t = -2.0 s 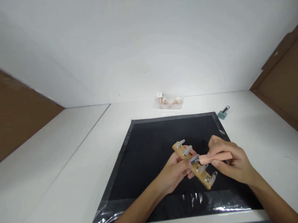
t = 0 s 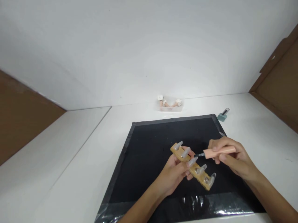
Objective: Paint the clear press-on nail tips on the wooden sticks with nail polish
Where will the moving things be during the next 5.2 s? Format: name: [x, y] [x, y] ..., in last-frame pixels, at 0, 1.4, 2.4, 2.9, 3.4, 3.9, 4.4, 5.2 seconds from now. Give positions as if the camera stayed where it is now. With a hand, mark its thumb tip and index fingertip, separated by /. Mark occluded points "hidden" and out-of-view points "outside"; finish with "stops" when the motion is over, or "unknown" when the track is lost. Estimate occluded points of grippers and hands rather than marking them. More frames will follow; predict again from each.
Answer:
peach nail polish brush cap: [218, 152] [216, 157] [219, 159] [219, 157] [222, 157] [218, 152] [221, 159] [222, 157]
left hand: [196, 162]/[191, 158] [195, 161]/[189, 154] [196, 160]/[192, 157] [196, 160]/[192, 157] [196, 159]/[191, 157] [199, 162]/[193, 161] [196, 169]/[198, 161] [197, 171]/[201, 165]
right hand: [219, 155]/[214, 154] [213, 158]/[211, 156] [210, 161]/[210, 160] [212, 158]/[212, 158] [214, 158]/[214, 159] [211, 151]/[212, 155] [211, 160]/[214, 165] [212, 156]/[216, 162]

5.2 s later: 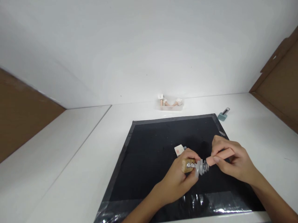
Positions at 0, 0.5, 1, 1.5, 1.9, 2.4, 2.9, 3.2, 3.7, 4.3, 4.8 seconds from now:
wooden stand with clear nail tips: [195, 166] [195, 166] [194, 164] [190, 161] [190, 161] [191, 160] [190, 162] [191, 165] [193, 166] stops
left hand: [195, 170]/[199, 164] [195, 169]/[199, 164] [194, 170]/[199, 163] [190, 162]/[192, 158] [192, 163]/[192, 157] [197, 160]/[192, 158] [195, 159]/[191, 157] [196, 161]/[191, 158] [199, 162]/[194, 159] [198, 163]/[195, 155] [197, 162]/[196, 154]
right hand: [210, 155]/[214, 162] [209, 158]/[214, 165] [209, 158]/[213, 165] [211, 152]/[211, 156] [215, 152]/[214, 155] [215, 158]/[212, 158] [216, 164]/[210, 159] [213, 152]/[212, 154] [213, 156]/[213, 160] [215, 154]/[217, 159] [210, 157]/[211, 163]

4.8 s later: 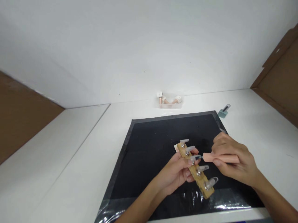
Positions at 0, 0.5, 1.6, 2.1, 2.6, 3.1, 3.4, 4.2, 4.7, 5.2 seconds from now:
wooden stand with clear nail tips: [194, 168] [193, 168] [195, 172] [208, 191] [203, 175] [204, 180] stops
peach nail polish brush cap: [220, 158] [221, 159] [222, 157] [225, 145] [223, 144] [222, 143] [218, 141] [213, 146] [205, 164] [201, 169]
white square nail polish bottle: [177, 148] [177, 148] [177, 148] [177, 148] [177, 148] [179, 152] [181, 153] [180, 145] [177, 143] [174, 142]
left hand: [198, 162]/[197, 153] [195, 163]/[197, 152] [199, 166]/[198, 157] [212, 189]/[209, 175] [206, 168]/[202, 167] [179, 157]/[174, 160] [179, 154]/[178, 144] [182, 145]/[182, 135] [176, 140]/[177, 132] [169, 141]/[171, 131]
right hand: [211, 156]/[212, 163] [212, 160]/[213, 160] [213, 155]/[215, 160] [219, 141]/[221, 149] [217, 140]/[218, 146] [217, 138]/[218, 146] [213, 138]/[215, 147] [207, 144]/[207, 148] [202, 165]/[192, 163] [200, 165]/[190, 169]

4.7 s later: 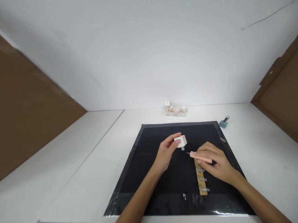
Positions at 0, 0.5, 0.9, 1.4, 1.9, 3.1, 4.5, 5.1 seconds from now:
peach nail polish brush cap: [200, 157] [197, 160] [197, 159] [197, 158] [198, 156] [197, 157] [207, 145] [209, 144]
white square nail polish bottle: [181, 141] [179, 139] [181, 140] [181, 142] [180, 140] [179, 140] [179, 150] [179, 150]
left hand: [180, 139]/[181, 134] [175, 138]/[176, 132] [177, 139]/[179, 133] [179, 143]/[178, 134] [176, 140]/[178, 133] [176, 141]/[179, 132] [178, 160]/[182, 142] [195, 177]/[199, 144]
right hand: [198, 158]/[191, 155] [197, 158]/[189, 158] [198, 157]/[191, 159] [198, 157]/[188, 155] [197, 156]/[188, 153] [198, 151]/[190, 159] [206, 145]/[201, 143] [209, 143]/[203, 141]

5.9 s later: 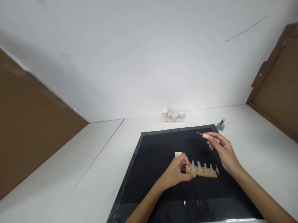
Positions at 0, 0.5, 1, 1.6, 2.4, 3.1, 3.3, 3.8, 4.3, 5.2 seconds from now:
wooden stand with clear nail tips: [202, 171] [192, 157] [176, 157] [176, 159] [177, 160] [176, 159] [176, 159] [177, 162] [181, 167] [183, 171]
peach nail polish brush cap: [210, 138] [201, 141] [200, 142] [200, 150] [203, 150] [201, 152] [201, 155] [203, 151] [204, 157] [204, 154]
left hand: [198, 179]/[186, 167] [187, 163]/[180, 158] [185, 157]/[185, 159] [187, 160]/[183, 164] [187, 160]/[185, 165] [189, 161]/[184, 163] [189, 161]/[184, 163] [188, 166]/[187, 166] [186, 173]/[187, 170] [189, 175]/[190, 172]
right hand: [208, 136]/[206, 135] [201, 140]/[198, 141] [202, 140]/[201, 142] [198, 149]/[198, 152] [200, 151]/[200, 151] [198, 153]/[197, 154] [199, 155]/[197, 158] [199, 151]/[198, 155] [198, 156]/[199, 161] [198, 153]/[200, 159]

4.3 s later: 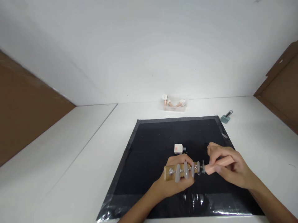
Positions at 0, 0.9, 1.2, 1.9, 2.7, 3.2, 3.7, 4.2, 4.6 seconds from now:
wooden stand with clear nail tips: [185, 170] [187, 176] [186, 173] [184, 171] [183, 171] [187, 175] [185, 175] [189, 177] [189, 177]
left hand: [190, 175]/[192, 172] [192, 177]/[194, 174] [191, 176]/[193, 173] [191, 174]/[192, 171] [191, 175]/[192, 173] [193, 180]/[194, 174] [190, 179]/[192, 175] [193, 181]/[196, 176] [193, 180]/[196, 176]
right hand: [211, 163]/[211, 168] [209, 157]/[213, 165] [214, 160]/[214, 168] [210, 161]/[209, 167] [212, 160]/[211, 165] [210, 165]/[213, 172] [212, 158]/[213, 166] [207, 160]/[212, 174] [207, 163]/[213, 175]

